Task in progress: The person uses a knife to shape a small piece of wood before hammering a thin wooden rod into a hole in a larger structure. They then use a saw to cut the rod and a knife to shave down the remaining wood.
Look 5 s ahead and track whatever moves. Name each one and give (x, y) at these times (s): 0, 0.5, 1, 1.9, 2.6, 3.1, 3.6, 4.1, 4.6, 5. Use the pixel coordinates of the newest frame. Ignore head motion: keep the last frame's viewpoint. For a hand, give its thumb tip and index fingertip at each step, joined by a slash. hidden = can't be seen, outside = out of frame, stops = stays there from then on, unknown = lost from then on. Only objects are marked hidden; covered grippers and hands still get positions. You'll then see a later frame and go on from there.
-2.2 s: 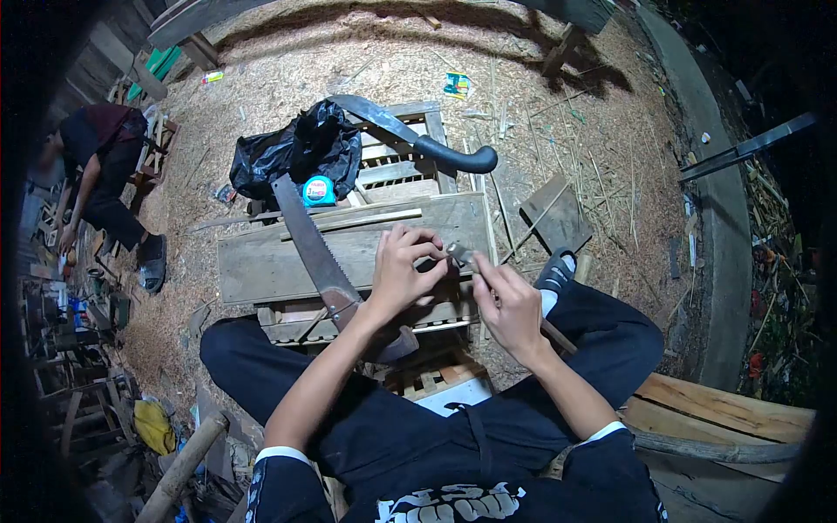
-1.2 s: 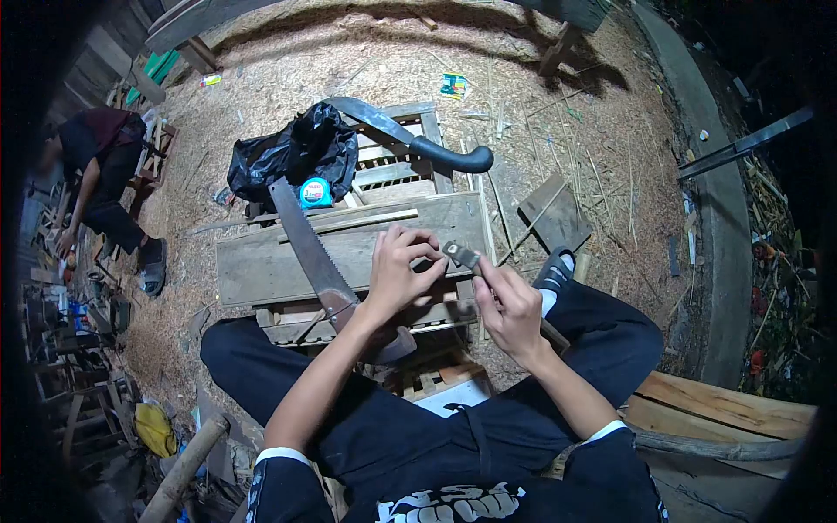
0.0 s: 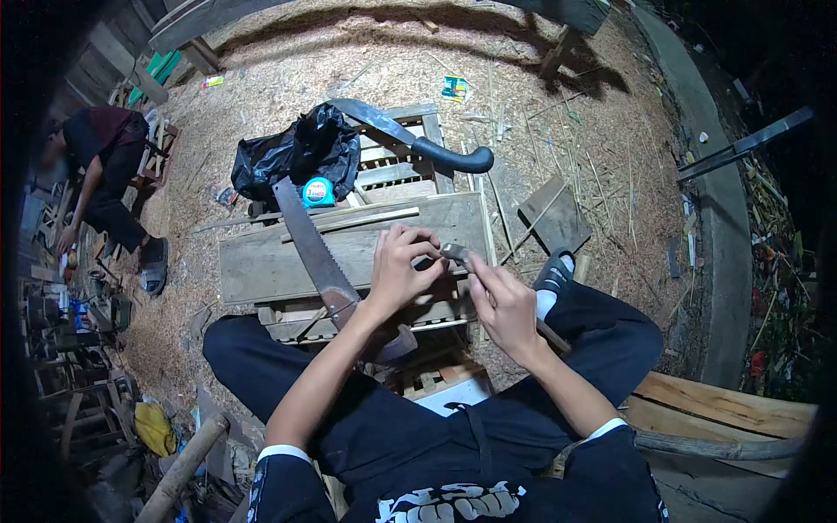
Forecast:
small hammer with wooden handle: (467, 259) (486, 254) (465, 257) (473, 256) (480, 252) (477, 257) stops
hand saw with brown handle: (323, 267) (323, 267) (323, 267) (324, 262) (343, 227) stops
left hand: (441, 260)/(433, 255) (432, 250)/(427, 237) (383, 324)/(390, 305) (388, 322)/(405, 298) (408, 283)/(418, 258) (439, 264)/(437, 247) stops
right hand: (476, 278)/(474, 250) (490, 269)/(489, 240) (470, 271)/(468, 243) (481, 269)/(479, 243) (486, 264)/(486, 238) (484, 271)/(484, 246) (480, 271)/(480, 246) stops

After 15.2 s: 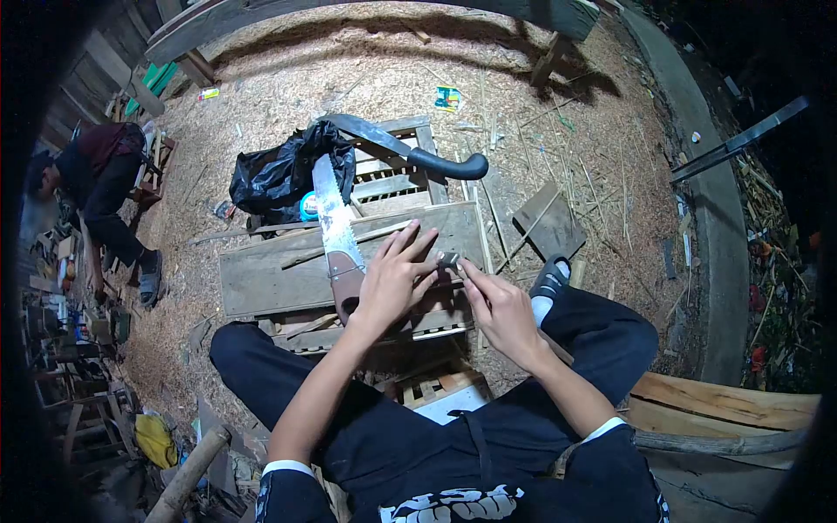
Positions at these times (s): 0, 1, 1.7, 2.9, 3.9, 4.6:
small hammer with wooden handle: (460, 268) (461, 264) (460, 267) (469, 262) (474, 253) (461, 241)
right hand: (470, 283)/(463, 254) (470, 278)/(467, 248) (467, 280)/(462, 251) (468, 279)/(464, 250) (479, 267)/(483, 247) (473, 247)/(466, 232)

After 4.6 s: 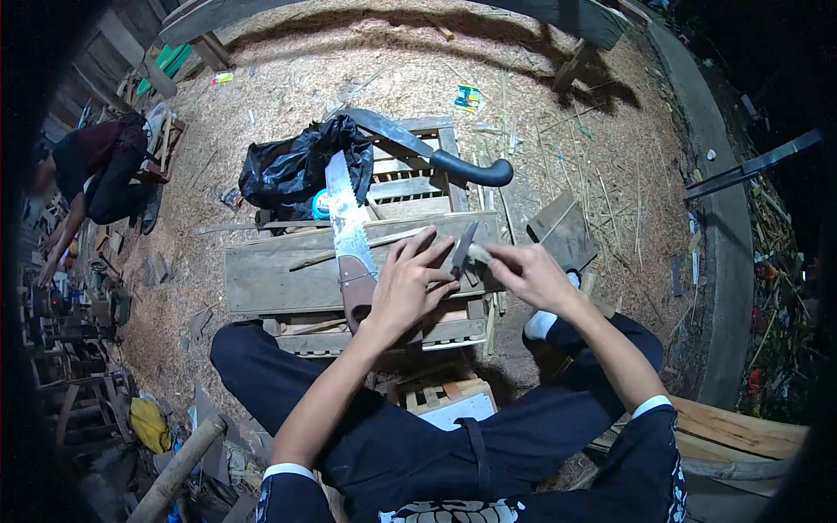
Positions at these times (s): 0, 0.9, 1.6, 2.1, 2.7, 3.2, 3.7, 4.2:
small hammer with wooden handle: (481, 254) (481, 253) (490, 233) (487, 237) (481, 256) (494, 262) (492, 274) (479, 281)
right hand: (493, 261)/(486, 245) (496, 257)/(487, 237) (502, 244)/(493, 223) (497, 256)/(489, 234) (497, 259)/(486, 236) (502, 284)/(493, 249) (498, 294)/(496, 262) (489, 302)/(481, 269)

